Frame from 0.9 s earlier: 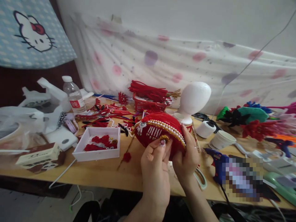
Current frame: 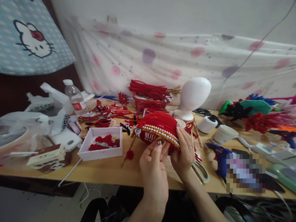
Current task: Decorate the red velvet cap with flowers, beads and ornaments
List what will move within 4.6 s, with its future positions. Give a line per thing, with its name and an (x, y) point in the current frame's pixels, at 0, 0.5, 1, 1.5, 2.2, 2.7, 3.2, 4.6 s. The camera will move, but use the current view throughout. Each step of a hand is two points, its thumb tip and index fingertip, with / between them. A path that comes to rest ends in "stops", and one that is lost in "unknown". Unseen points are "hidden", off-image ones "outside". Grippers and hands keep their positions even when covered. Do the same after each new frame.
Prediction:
red velvet beaded cap: (158, 129) (158, 128) (167, 124) (176, 109) (190, 79) (180, 67) (179, 72) (180, 78)
small gold ornament: (160, 141) (160, 142) (175, 144) (194, 136) (210, 106) (204, 93) (211, 98) (212, 104)
left hand: (161, 141)/(161, 139) (160, 142)/(161, 142) (140, 152)/(140, 150) (144, 113)/(150, 109) (157, 81)/(166, 72) (144, 79)/(150, 63) (141, 84)/(145, 69) (144, 91)/(149, 78)
right hand: (178, 144)/(178, 130) (178, 145)/(176, 131) (190, 141)/(194, 130) (201, 124)/(221, 110) (203, 100)/(217, 78) (208, 97)/(205, 92) (219, 103)/(204, 109) (218, 106)/(212, 110)

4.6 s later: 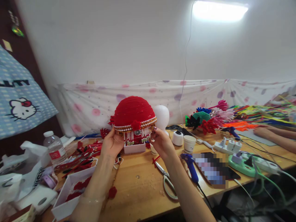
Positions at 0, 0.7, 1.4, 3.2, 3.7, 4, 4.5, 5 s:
red velvet beaded cap: (135, 115) (135, 115) (126, 114) (144, 126) (147, 131) (142, 133) (142, 133) (135, 143)
small gold ornament: (152, 128) (152, 129) (144, 125) (164, 138) (174, 148) (166, 151) (152, 153) (139, 163)
left hand: (115, 127)/(117, 118) (116, 128)/(118, 118) (107, 124)/(108, 115) (118, 133)/(122, 131) (127, 152)/(126, 146) (126, 153)/(127, 147) (112, 161)/(109, 151) (137, 168)/(138, 166)
right hand: (154, 128)/(155, 131) (154, 131)/(154, 131) (173, 134)/(174, 136) (156, 134)/(154, 125) (161, 140)/(160, 135) unknown

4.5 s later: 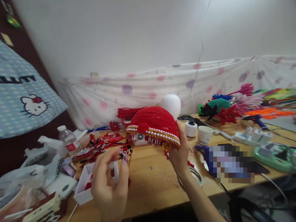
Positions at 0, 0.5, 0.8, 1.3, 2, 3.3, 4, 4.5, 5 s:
red velvet beaded cap: (154, 125) (147, 136) (146, 137) (146, 138) (146, 139) (155, 92) (155, 87) stops
small gold ornament: (166, 147) (153, 158) (152, 158) (153, 160) (152, 158) (176, 111) (179, 107) (180, 107) (183, 106)
left hand: (125, 156)/(120, 146) (152, 163)/(152, 161) (153, 160)/(155, 162) (154, 162)/(155, 166) (153, 160)/(155, 165) (153, 147)/(156, 150) (141, 123)/(139, 119) (141, 117)/(140, 117) (147, 113)/(142, 112)
right hand: (173, 139)/(176, 120) (165, 144)/(167, 129) (164, 145)/(165, 130) (164, 146)/(165, 132) (163, 145)/(164, 132) (173, 96)/(172, 84) (173, 97)/(171, 86) (175, 99)/(173, 88) (175, 100)/(174, 98)

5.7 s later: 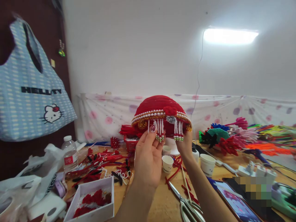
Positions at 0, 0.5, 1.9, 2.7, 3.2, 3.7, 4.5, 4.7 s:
red velvet beaded cap: (160, 113) (159, 115) (160, 118) (161, 117) (160, 118) stops
small gold ornament: (189, 128) (188, 132) (188, 135) (184, 137) (182, 137) stops
left hand: (155, 129)/(152, 129) (154, 131)/(150, 134) (155, 139)/(150, 137) (139, 152)/(138, 142) (148, 140)/(146, 140) (146, 138)/(146, 137) (147, 140)/(146, 139) (147, 135)/(147, 134)
right hand: (177, 122)/(173, 117) (175, 126)/(170, 122) (176, 130)/(171, 129) (176, 130)/(174, 123) (174, 130)/(172, 123) (173, 130)/(172, 125) stops

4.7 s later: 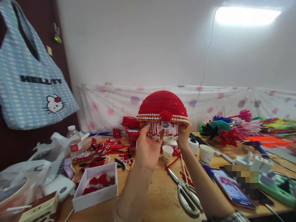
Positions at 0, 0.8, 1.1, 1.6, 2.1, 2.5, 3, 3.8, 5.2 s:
red velvet beaded cap: (163, 110) (163, 109) (160, 115) (149, 110) (142, 108) (143, 109) (144, 110) (144, 111) (147, 114)
small gold ornament: (184, 128) (179, 127) (179, 130) (166, 123) (157, 124) (160, 124) (161, 127) (160, 126) (164, 129)
left hand: (148, 125)/(149, 123) (146, 141)/(149, 137) (136, 126)/(141, 124) (128, 115)/(133, 107) (119, 111)/(123, 104) (120, 113)/(123, 105) (121, 113)/(125, 105) (122, 117)/(124, 108) (125, 121)/(127, 112)
right hand: (177, 121)/(176, 116) (174, 115)/(175, 111) (172, 112)/(170, 109) (164, 119)/(163, 119) (158, 132)/(155, 128) (157, 130)/(153, 129) (158, 133)/(154, 133) (165, 127)/(161, 127) (166, 129)/(165, 129)

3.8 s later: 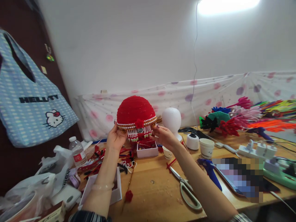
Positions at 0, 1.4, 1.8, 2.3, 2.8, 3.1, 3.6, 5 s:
red velvet beaded cap: (136, 114) (139, 117) (139, 117) (140, 117) (138, 115) (135, 116) (136, 120) (150, 137)
small gold ornament: (153, 126) (157, 129) (157, 130) (157, 130) (155, 128) (152, 129) (153, 132) (168, 148)
left hand: (117, 122)/(118, 114) (120, 126)/(121, 117) (120, 126)/(122, 117) (120, 126)/(122, 117) (118, 125)/(120, 116) (116, 126)/(120, 117) (117, 127)/(121, 119) (131, 147)/(133, 137)
right hand: (156, 127)/(155, 127) (158, 128)/(158, 129) (161, 129)/(158, 130) (159, 132)/(157, 130) (167, 126)/(165, 129) (170, 127)/(171, 131) (167, 127)/(163, 127) (175, 156)/(173, 153)

